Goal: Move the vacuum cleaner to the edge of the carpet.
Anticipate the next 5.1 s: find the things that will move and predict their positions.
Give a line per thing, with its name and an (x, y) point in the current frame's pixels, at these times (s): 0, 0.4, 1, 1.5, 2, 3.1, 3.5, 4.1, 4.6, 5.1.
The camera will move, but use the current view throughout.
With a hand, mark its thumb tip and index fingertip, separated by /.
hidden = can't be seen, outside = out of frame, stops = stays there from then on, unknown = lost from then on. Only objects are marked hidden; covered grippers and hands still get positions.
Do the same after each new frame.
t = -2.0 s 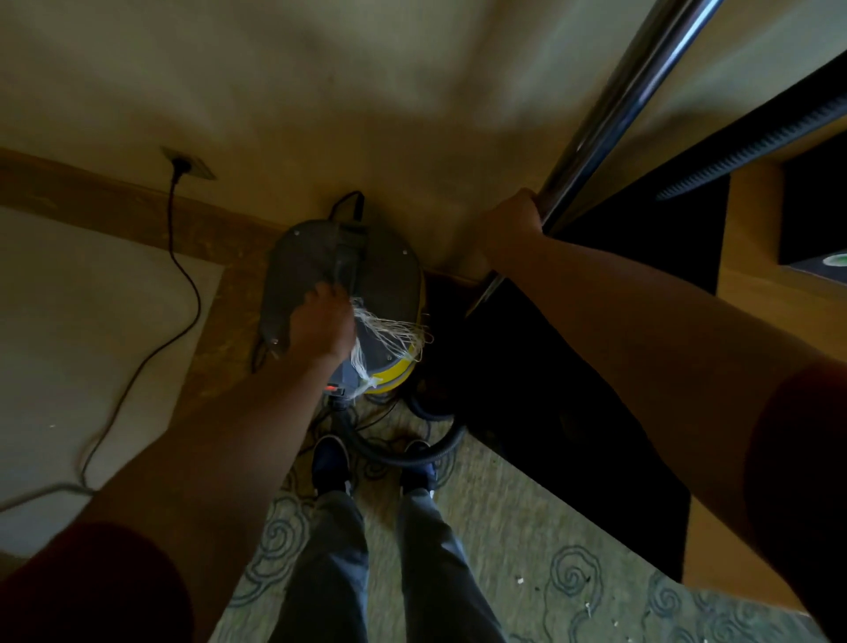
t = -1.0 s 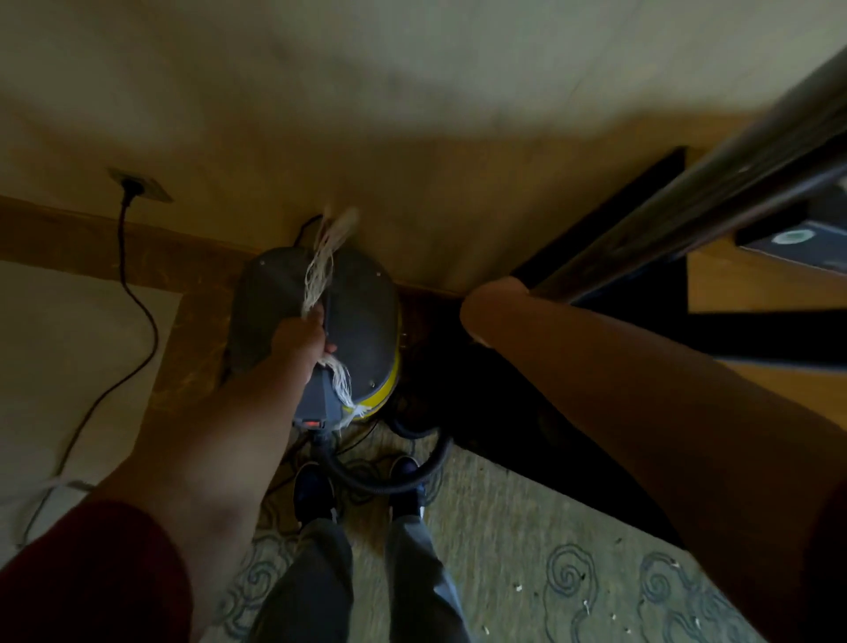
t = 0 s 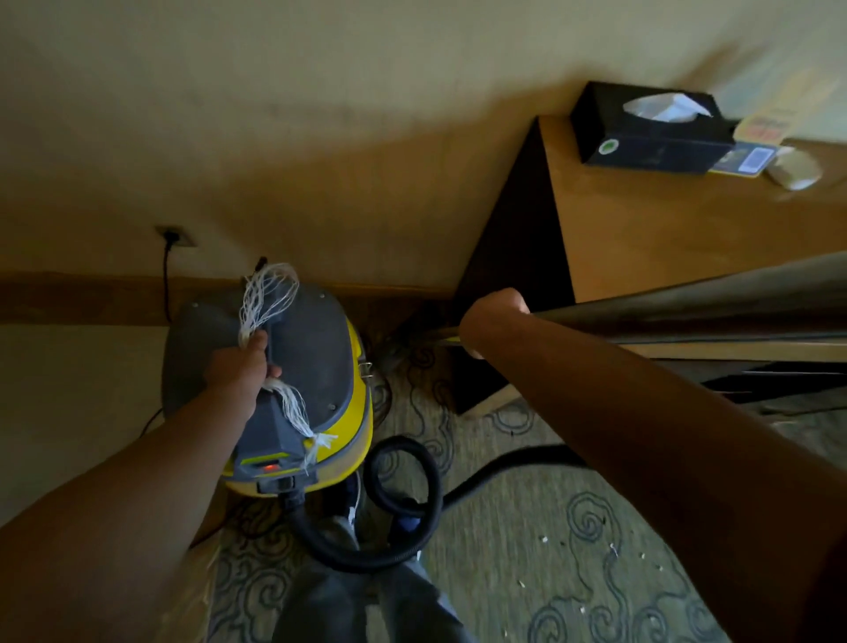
yellow and grey vacuum cleaner canister: (270, 387) (286, 437) (309, 550) (325, 608) (301, 576) (346, 510) (358, 502) stops
metal vacuum wand with black floor nozzle: (536, 325) (540, 441) outside outside outside outside outside outside outside outside
left hand: (259, 331)/(264, 355) (267, 390)/(268, 418) (295, 551)/(302, 569) (294, 639)/outside (276, 610)/(286, 614) (355, 559)/(336, 556) outside/(360, 625) outside/(355, 636) outside/(357, 628) outside/(359, 637)
right hand: (487, 352)/(487, 348) (514, 453)/(516, 446) outside/(596, 636) outside outside outside outside outside outside outside

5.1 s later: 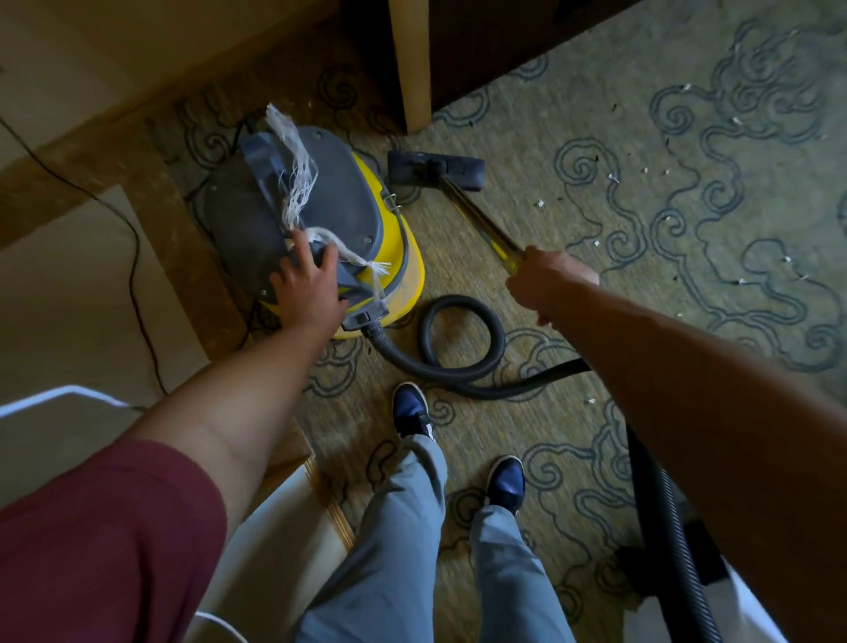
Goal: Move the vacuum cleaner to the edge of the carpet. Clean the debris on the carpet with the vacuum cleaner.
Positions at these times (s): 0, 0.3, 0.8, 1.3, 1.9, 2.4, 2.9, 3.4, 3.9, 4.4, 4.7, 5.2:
metal vacuum wand with black floor nozzle: (519, 262) (591, 293) (833, 527) (720, 636) (599, 580) (576, 567) (585, 513) (646, 460) (695, 532) (761, 514) (827, 461) outside
left hand: (350, 305)/(327, 255) (440, 283)/(414, 252) (792, 433)/(734, 454) (741, 592)/(713, 593) (617, 563)/(604, 567) (599, 543)/(575, 538) (608, 497)/(584, 489) (665, 458)/(635, 449) (683, 529)/(655, 519) (743, 512)/(727, 510) (805, 462)/(788, 460) outside
right hand: (528, 280)/(527, 264) (604, 318)/(597, 292) (824, 581)/(840, 533) outside (579, 624)/(620, 615) (557, 623)/(578, 624) (563, 552)/(582, 555) (635, 481)/(632, 474) (654, 613)/(653, 619) (742, 604)/(742, 592) (816, 530)/(816, 520) outside

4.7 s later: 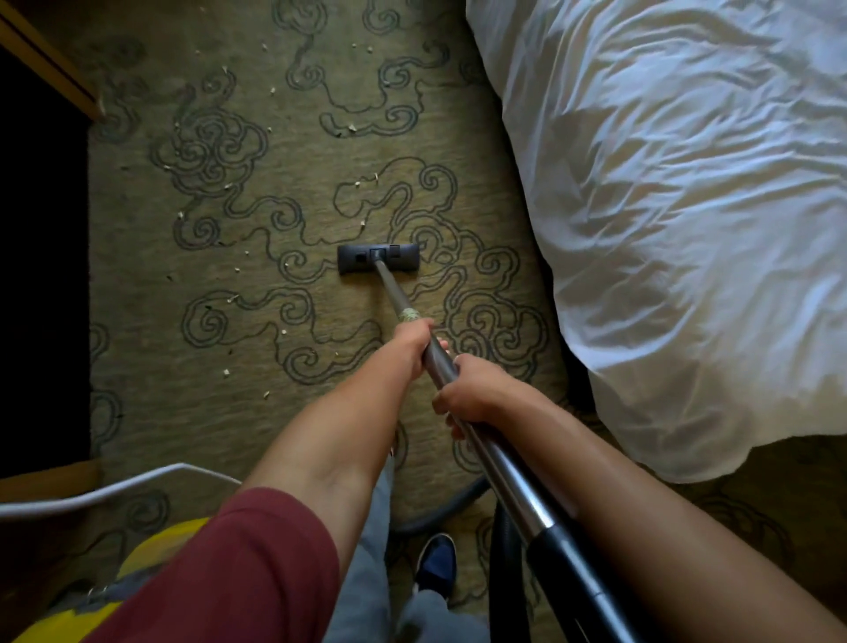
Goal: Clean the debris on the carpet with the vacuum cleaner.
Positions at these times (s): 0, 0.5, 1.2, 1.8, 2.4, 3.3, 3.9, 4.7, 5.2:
metal vacuum wand with black floor nozzle: (418, 331) (380, 187) (383, 110) (382, 13) outside outside (412, 4) outside outside
left hand: (436, 324)/(435, 332) (403, 197)/(405, 208) (398, 119)/(400, 130) (394, 30)/(397, 41) outside outside (431, 39)/(432, 49) outside outside
right hand: (436, 405)/(447, 379) (385, 222)/(391, 188) (388, 126)/(396, 97) (391, 14)/(392, 4) outside outside outside outside outside

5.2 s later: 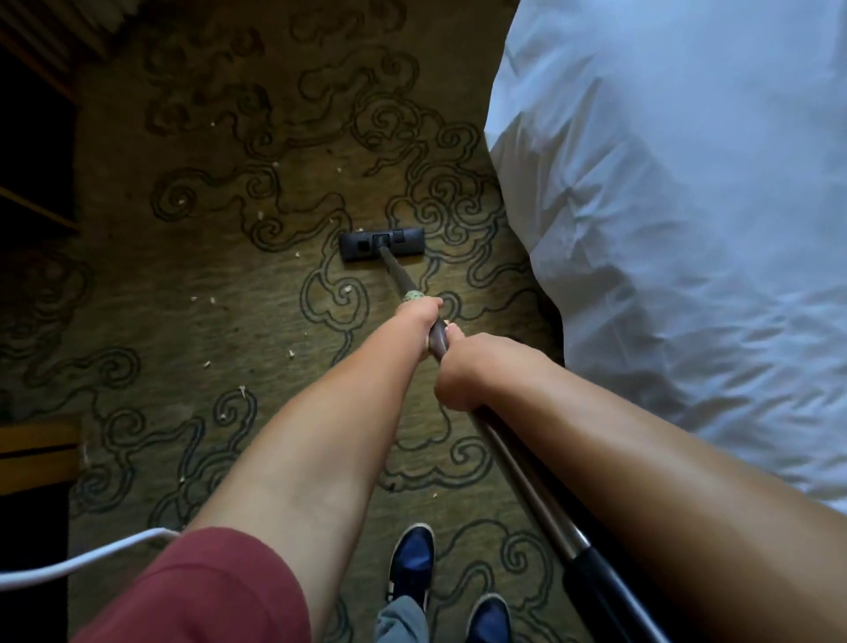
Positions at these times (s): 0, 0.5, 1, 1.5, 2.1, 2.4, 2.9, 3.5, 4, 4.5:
metal vacuum wand with black floor nozzle: (423, 313) (424, 188) (459, 199) (397, 100) (299, 98) (347, 126) (454, 303) (479, 298) (411, 141) (390, 105)
left hand: (444, 303)/(442, 314) (437, 194)/(439, 203) (472, 210)/(469, 222) (417, 125)/(416, 148) (325, 113)/(333, 130) (375, 142)/(381, 152) (475, 305)/(481, 315) (493, 302)/(492, 306) (431, 162)/(432, 168) (416, 126)/(412, 141)
right hand: (457, 383)/(454, 313) (465, 229)/(454, 179) (536, 233)/(499, 175) (459, 121)/(437, 62) (329, 112)/(318, 73) (389, 147)/(373, 99) (530, 375)/(495, 294) (548, 369)/(530, 295) (446, 167)/(449, 129) (417, 121)/(425, 83)

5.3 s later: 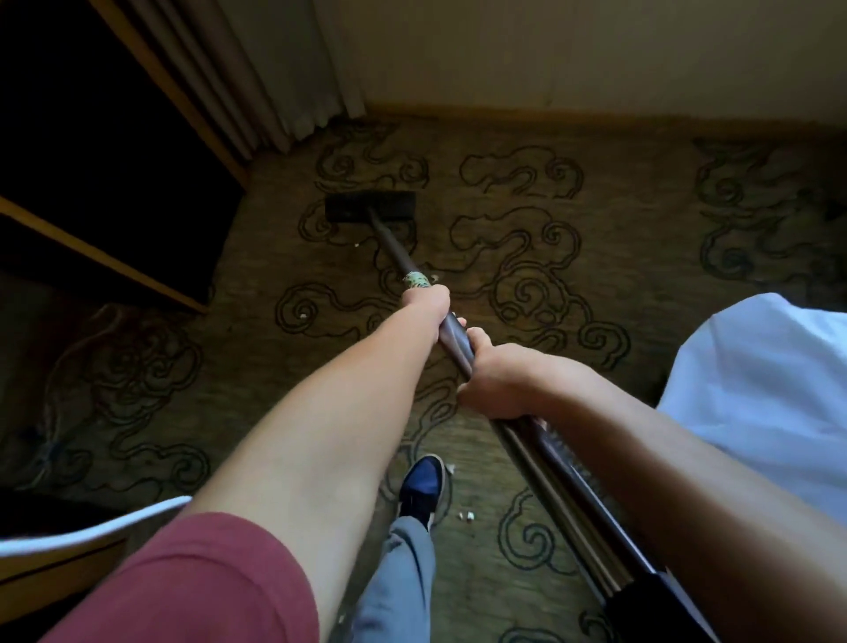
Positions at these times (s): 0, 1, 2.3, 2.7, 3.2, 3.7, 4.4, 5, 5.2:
metal vacuum wand with black floor nozzle: (427, 297) (488, 394) (471, 348) (404, 239) (380, 287) (398, 434) (502, 581) (437, 239) (423, 180)
left hand: (447, 298)/(438, 303) (508, 392)/(510, 405) (491, 342)/(487, 349) (424, 241)/(422, 251) (401, 293)/(399, 307) (418, 419)/(418, 436) (516, 535)/(524, 540) (455, 243)/(447, 257) (441, 192)/(429, 204)
right hand: (468, 388)/(472, 327) (550, 507)/(542, 421) (524, 475)/(526, 391) (428, 308)/(442, 266) (386, 350)/(413, 307) (436, 556)/(452, 479) outside (462, 318)/(487, 275) (443, 237)/(464, 211)

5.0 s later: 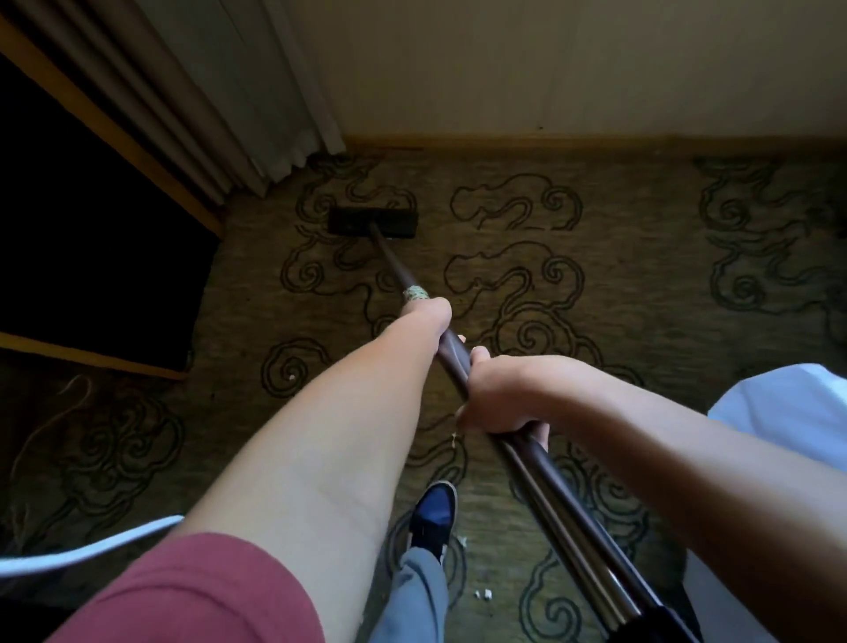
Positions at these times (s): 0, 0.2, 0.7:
metal vacuum wand with black floor nozzle: (426, 310) (407, 239) (409, 269)
left hand: (446, 306)/(438, 317) (427, 246)/(415, 256) (429, 274)/(423, 288)
right hand: (461, 416)/(484, 355) (432, 313)/(453, 277) (434, 336)/(453, 297)

